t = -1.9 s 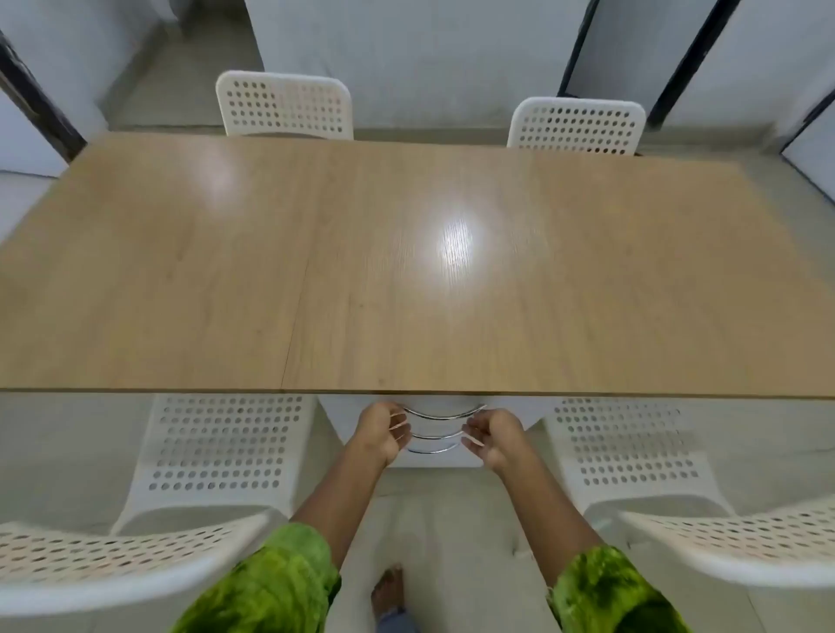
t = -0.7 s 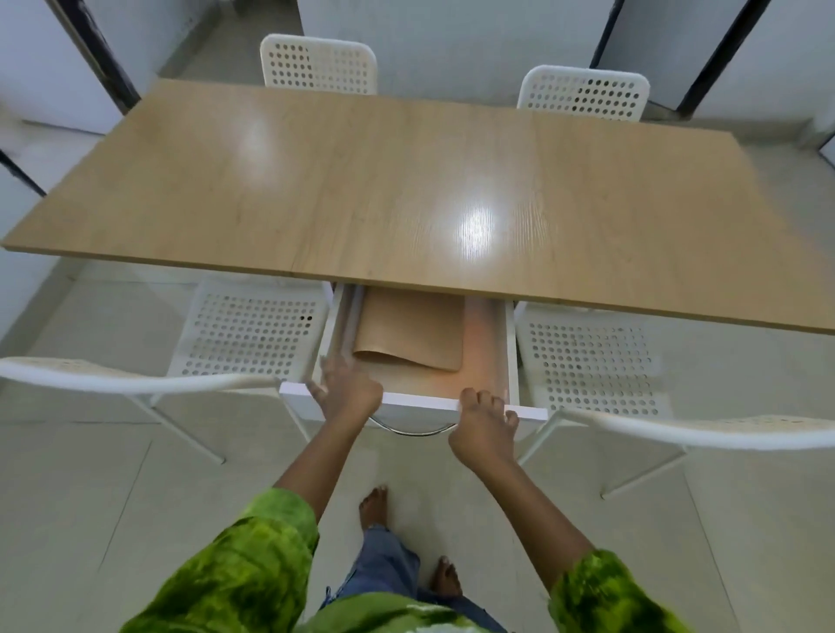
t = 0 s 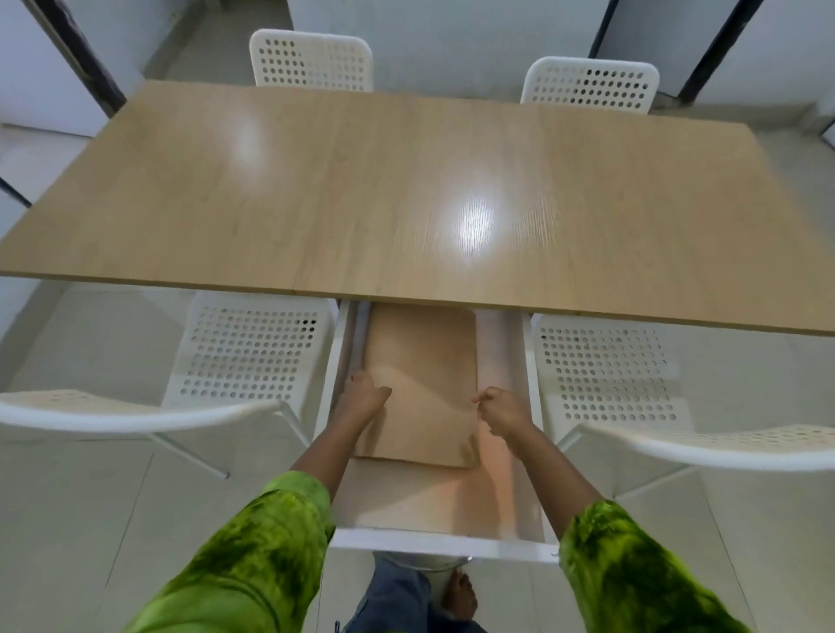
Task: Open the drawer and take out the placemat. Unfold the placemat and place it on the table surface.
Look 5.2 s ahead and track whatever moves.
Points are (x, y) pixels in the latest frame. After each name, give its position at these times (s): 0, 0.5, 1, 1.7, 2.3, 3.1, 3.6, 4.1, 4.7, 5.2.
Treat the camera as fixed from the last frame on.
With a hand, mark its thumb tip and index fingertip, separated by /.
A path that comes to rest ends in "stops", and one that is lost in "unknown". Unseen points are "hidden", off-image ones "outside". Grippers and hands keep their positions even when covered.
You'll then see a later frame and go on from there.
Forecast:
stack of tan placemats: (420, 385) (424, 389) (434, 422) (453, 215) (453, 226) (426, 251) (439, 248) (446, 246) (451, 244) (352, 246)
left hand: (388, 387)/(360, 375) (398, 390)/(393, 381) (390, 448)/(392, 435) (502, 196)/(463, 181) (417, 172)/(432, 164) (314, 242)/(320, 241) (315, 244)/(322, 246) (312, 238)/(316, 239) (306, 218)/(314, 226) (319, 209)/(338, 182)
right hand: (485, 408)/(470, 407) (478, 393)/(480, 400) (502, 401)/(489, 399) (481, 180)/(478, 175) (499, 162)/(496, 152) (514, 224)/(536, 201) (369, 270)/(372, 253) (343, 276)/(342, 263) (354, 259)/(353, 267) (405, 226)/(398, 239)

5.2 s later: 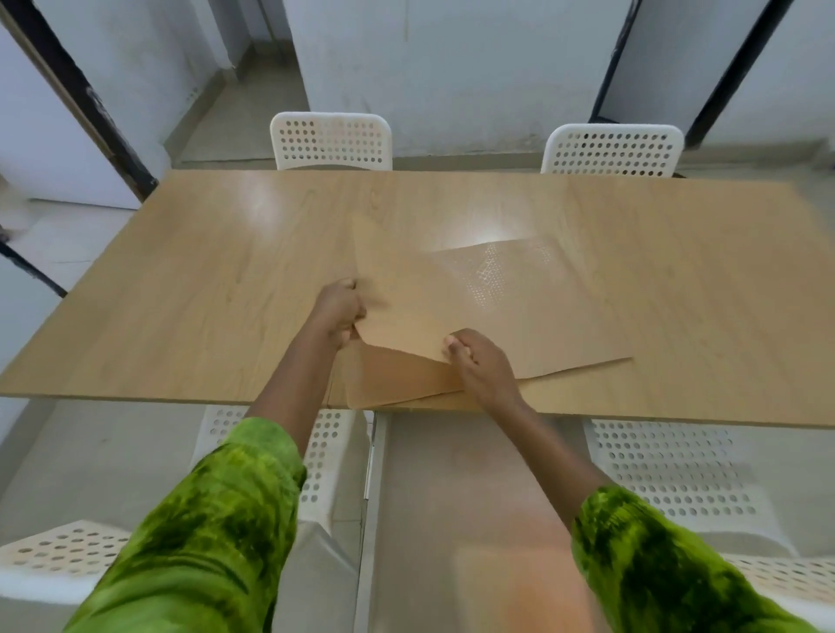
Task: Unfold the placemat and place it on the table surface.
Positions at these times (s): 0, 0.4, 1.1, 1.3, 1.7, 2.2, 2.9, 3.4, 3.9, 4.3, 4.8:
tan placemat: (480, 307) (439, 354) (578, 334) (699, 344) (805, 317) (777, 335) (765, 346) (766, 348) (740, 345) stops
left hand: (357, 319)/(375, 285) (317, 372)/(329, 352) (451, 310)/(471, 293) (574, 321)/(600, 301) (696, 319)/(714, 285) (668, 335)/(652, 305) (678, 359)/(647, 326) (707, 335)/(675, 310) (766, 296)/(733, 274) (763, 300)/(729, 275) (725, 292)/(686, 266)
right hand: (453, 337)/(445, 348) (563, 360)/(588, 352) (734, 341)/(754, 335) outside outside outside outside outside (757, 294)/(742, 273) (757, 292)/(744, 271) outside

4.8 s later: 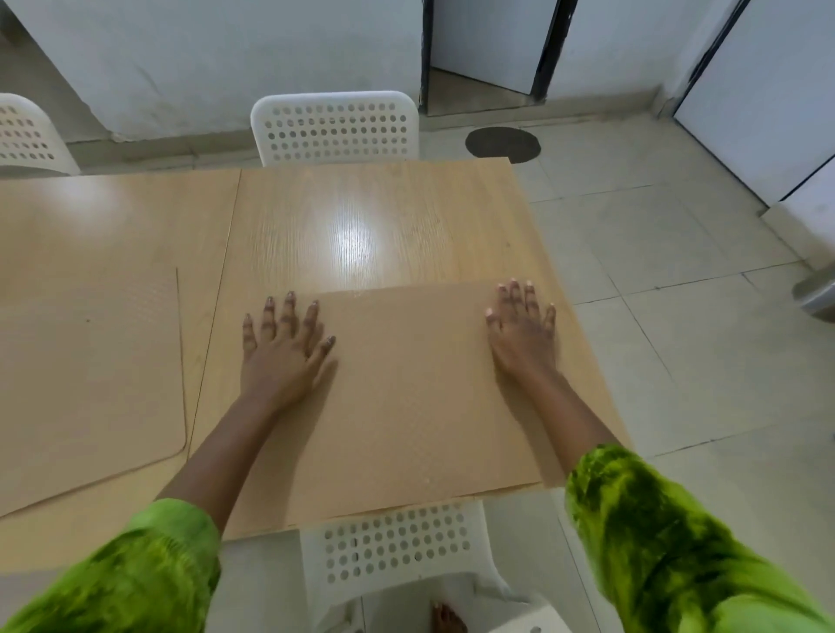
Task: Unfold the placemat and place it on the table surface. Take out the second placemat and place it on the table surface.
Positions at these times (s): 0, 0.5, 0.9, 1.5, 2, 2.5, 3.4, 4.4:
left hand: (330, 336)/(311, 297) (386, 427)/(354, 378) (302, 420)/(269, 377) (205, 449)/(211, 428) outside outside outside outside
right hand: (492, 311)/(505, 284) (441, 416)/(454, 370) (518, 399)/(538, 361) (394, 420)/(379, 425) (9, 558)/outside outside outside outside/(45, 537)

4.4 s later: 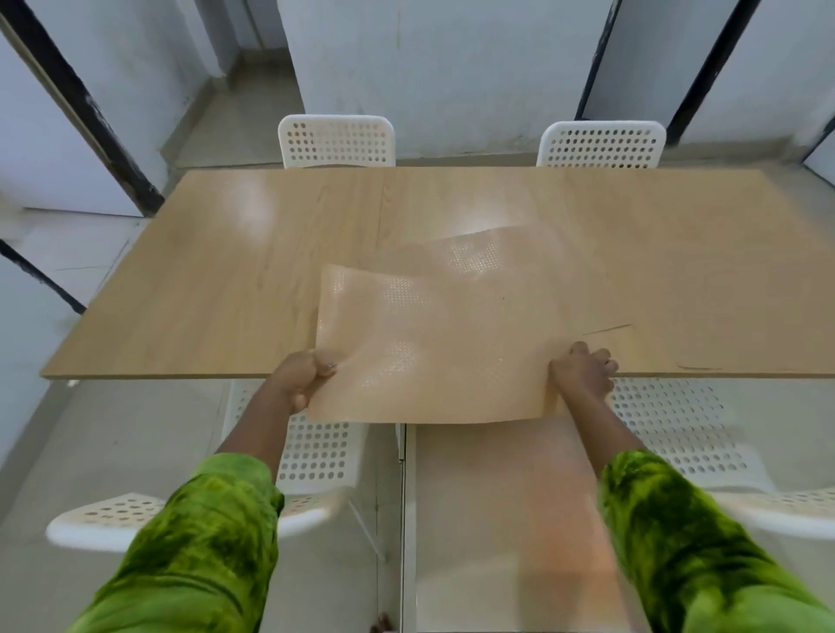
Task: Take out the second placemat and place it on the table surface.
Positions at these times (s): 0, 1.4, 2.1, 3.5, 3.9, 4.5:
tan placemat: (441, 346) (206, 299) (213, 308) (205, 305) stops
left hand: (334, 375)/(341, 359) (71, 333)/(77, 309) (86, 337)/(94, 324) (199, 274)/(216, 256) (179, 271)/(182, 251) (199, 297)/(208, 273)
right hand: (565, 365)/(578, 356) (331, 308)/(334, 307) (335, 335)/(357, 336) (257, 267)/(271, 250) (310, 263)/(328, 248) (252, 279)/(278, 262)

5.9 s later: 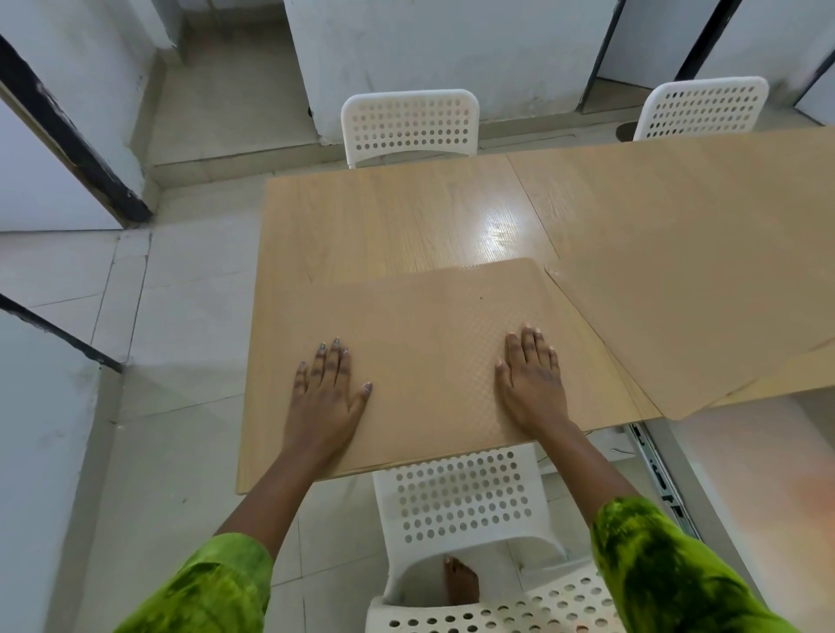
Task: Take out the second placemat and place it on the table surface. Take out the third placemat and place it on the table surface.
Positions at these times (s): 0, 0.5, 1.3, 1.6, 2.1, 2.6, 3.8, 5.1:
tan placemat: hidden hidden (735, 309) (737, 306) (740, 303) (753, 302) (587, 306) (204, 203)
left hand: (365, 386)/(340, 344) (445, 346)/(439, 328) (620, 344)/(629, 342) (637, 333)/(628, 333) (634, 323)/(629, 326) (671, 332)/(673, 332) (448, 327)/(464, 299) (68, 193)/(75, 166)
right hand: (502, 360)/(515, 329) (558, 358)/(547, 336) (632, 368)/(647, 353) (652, 401)/(670, 381) (642, 365)/(648, 350) (693, 349)/(672, 343) (734, 311)/(756, 301) (344, 260)/(340, 248)

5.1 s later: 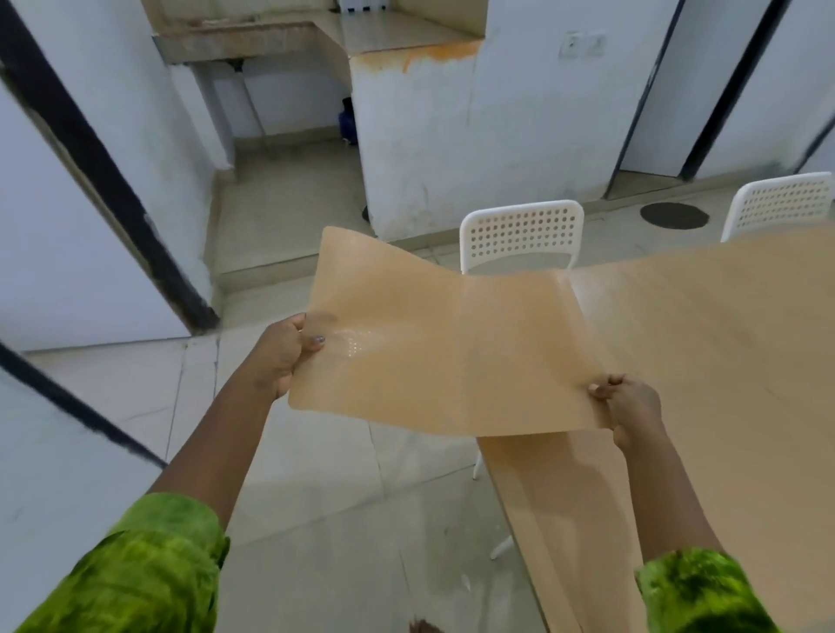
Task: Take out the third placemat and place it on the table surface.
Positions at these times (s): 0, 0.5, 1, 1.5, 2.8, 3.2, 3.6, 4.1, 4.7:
tan placemat: (457, 346) (466, 288) (512, 257) (550, 262) (555, 294) (563, 298) (564, 307) stops
left hand: (323, 346)/(337, 321) (375, 254)/(395, 242) (463, 204)/(484, 198) (550, 202)/(565, 208) (625, 251)/(639, 262) (630, 264)/(646, 275) (630, 271)/(642, 281) (611, 283)/(644, 295) (610, 281)/(643, 292)
right hand: (590, 391)/(600, 382) (572, 357)/(581, 354) (564, 352)/(574, 352) (523, 353)/(532, 350) (458, 315)/(458, 328) (458, 310)/(461, 326) (455, 322)/(451, 339) (454, 320)/(450, 336) (455, 311)/(448, 328)

